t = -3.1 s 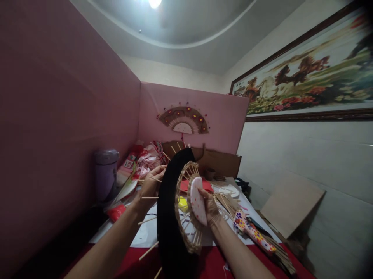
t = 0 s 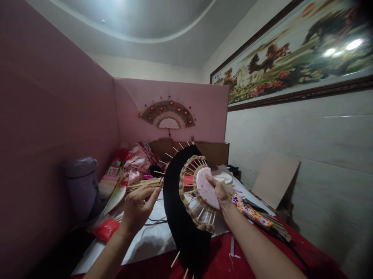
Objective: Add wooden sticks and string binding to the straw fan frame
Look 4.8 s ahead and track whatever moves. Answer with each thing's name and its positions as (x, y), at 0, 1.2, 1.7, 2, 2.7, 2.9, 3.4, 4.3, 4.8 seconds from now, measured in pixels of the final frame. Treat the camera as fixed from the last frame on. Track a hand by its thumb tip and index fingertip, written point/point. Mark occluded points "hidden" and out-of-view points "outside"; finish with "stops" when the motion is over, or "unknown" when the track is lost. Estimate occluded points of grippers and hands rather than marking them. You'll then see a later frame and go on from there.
black and straw fan with pink center: (185, 194) (189, 187) (195, 183) (196, 182) (196, 179) (197, 178) (200, 176) (204, 173) (205, 173)
left hand: (160, 191)/(163, 190) (165, 196)/(167, 194) (162, 188)/(170, 199) (170, 197)/(172, 205) (170, 200)/(172, 201) (169, 200)/(171, 200) (169, 200)/(175, 198) (172, 202)/(177, 200) (169, 203)/(174, 201)
right hand: (206, 175)/(199, 175) (210, 175)/(206, 174) (216, 175)/(212, 174) (216, 175)/(212, 173) (218, 174)/(215, 173) (219, 174)/(216, 172) unknown

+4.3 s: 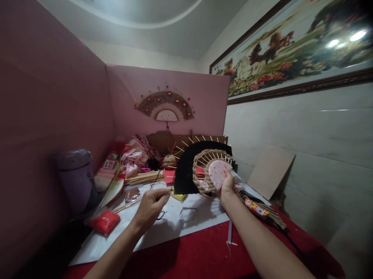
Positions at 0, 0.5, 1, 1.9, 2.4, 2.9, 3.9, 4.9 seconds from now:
left hand: (170, 194)/(175, 192) (167, 195)/(172, 193) (167, 194)/(172, 193) (164, 188)/(167, 187) (168, 195)/(173, 194) (163, 190)/(167, 188) (168, 197)/(171, 198) (166, 196)/(170, 195)

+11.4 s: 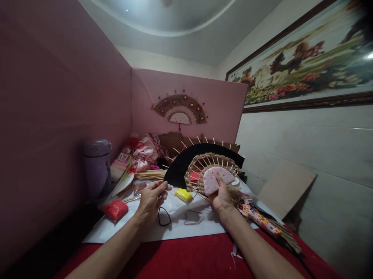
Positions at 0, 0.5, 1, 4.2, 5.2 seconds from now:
thin black string: (161, 208) (162, 204) (163, 203) (166, 199) (164, 180)

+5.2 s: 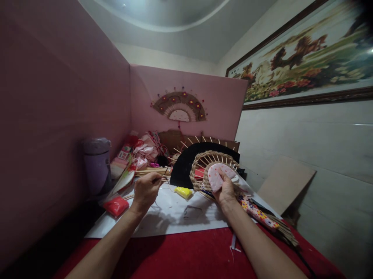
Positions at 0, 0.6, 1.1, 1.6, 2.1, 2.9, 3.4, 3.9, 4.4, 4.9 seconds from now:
thin black string: (164, 177) (165, 177) (165, 191) (166, 184) (169, 191) (165, 192) (166, 193) (167, 194) (165, 185) (166, 191)
left hand: (164, 179)/(165, 180) (167, 179)/(165, 181) (171, 181)/(167, 185) (169, 177)/(169, 183) (171, 179)/(168, 181) (165, 175)/(163, 178) (165, 176)/(163, 183) (171, 181)/(170, 185) (172, 184)/(173, 184) (169, 185)/(170, 191)

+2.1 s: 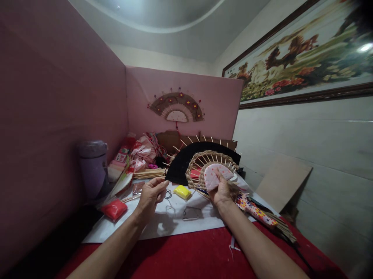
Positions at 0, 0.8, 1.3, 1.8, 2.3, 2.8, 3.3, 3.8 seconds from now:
black and straw fan with pink center: (203, 165) (202, 165) (202, 166) (204, 166) (197, 170) (199, 170) (197, 174) (193, 179)
thin black string: (167, 192) (163, 194) (164, 194) (166, 195) (163, 186) (165, 192) (160, 192) (159, 192)
left hand: (169, 180)/(166, 182) (163, 177)/(161, 179) (163, 177)/(161, 185) (169, 183)/(168, 186) (171, 185)/(171, 185) (168, 186)/(168, 192) (165, 184)/(161, 188) (169, 188)/(162, 190)
right hand: (215, 170)/(215, 169) (213, 170)/(212, 170) (213, 170)/(213, 169) (216, 170)/(216, 169) (211, 171)/(211, 170) (213, 171)/(212, 170) (210, 173)/(210, 171) (207, 174)/(204, 171)

